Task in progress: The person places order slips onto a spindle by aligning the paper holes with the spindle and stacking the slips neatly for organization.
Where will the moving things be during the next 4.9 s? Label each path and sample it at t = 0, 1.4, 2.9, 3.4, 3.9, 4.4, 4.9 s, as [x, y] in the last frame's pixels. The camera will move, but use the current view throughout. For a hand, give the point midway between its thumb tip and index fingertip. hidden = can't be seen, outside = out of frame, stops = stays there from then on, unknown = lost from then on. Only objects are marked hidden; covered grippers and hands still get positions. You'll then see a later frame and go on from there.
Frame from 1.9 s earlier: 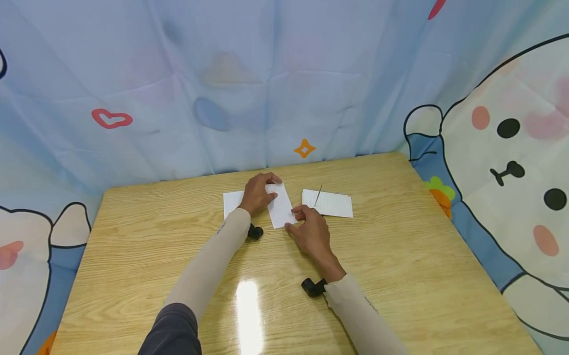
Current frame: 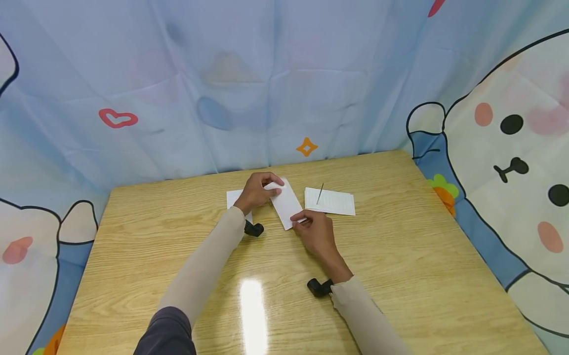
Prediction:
white lined order slip: [287, 204] [298, 196] [318, 185] [326, 179] [335, 175] stops
left hand: [298, 187] [299, 190] [312, 185] [319, 179] [327, 174] [331, 171] [333, 174]
right hand: [308, 220] [332, 200] [354, 185] [363, 180] [372, 175] stops

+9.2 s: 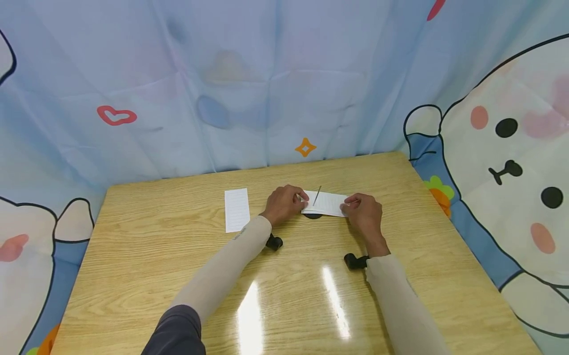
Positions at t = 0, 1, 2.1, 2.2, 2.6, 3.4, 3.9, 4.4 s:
left hand: [322, 202] [315, 193] [290, 187] [288, 187] [280, 186] [265, 187] [260, 188] [257, 191]
right hand: [357, 202] [354, 183] [321, 185] [318, 187] [307, 192] [286, 202] [276, 210] [266, 218]

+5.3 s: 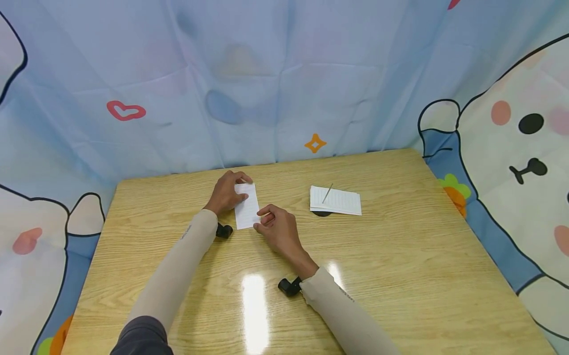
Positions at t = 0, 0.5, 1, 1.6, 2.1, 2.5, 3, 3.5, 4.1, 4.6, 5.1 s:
white lined order slip: [247, 206] [249, 206] [249, 208] [254, 209] [256, 206] [261, 207] [271, 203] [284, 197] [301, 191] [313, 186] [328, 182]
left hand: [267, 189] [266, 191] [267, 194] [270, 193] [270, 190] [270, 190] [274, 191] [281, 190] [289, 188] [298, 184] [309, 179]
right hand: [272, 218] [272, 220] [274, 221] [275, 221] [275, 225] [283, 222] [297, 211] [313, 197] [330, 188] [343, 184] [355, 180]

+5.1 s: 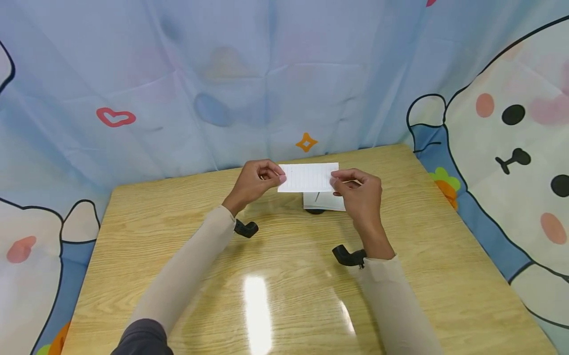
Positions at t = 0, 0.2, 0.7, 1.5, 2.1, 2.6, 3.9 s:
white lined order slip: [308, 177] [311, 175] [324, 172] [337, 171] [338, 175] [338, 176] [336, 187]
left hand: [300, 178] [304, 176] [316, 171] [330, 169] [333, 173] [332, 174] [320, 184]
right hand: [346, 177] [349, 175] [362, 171] [375, 170] [374, 175] [371, 179] [369, 187]

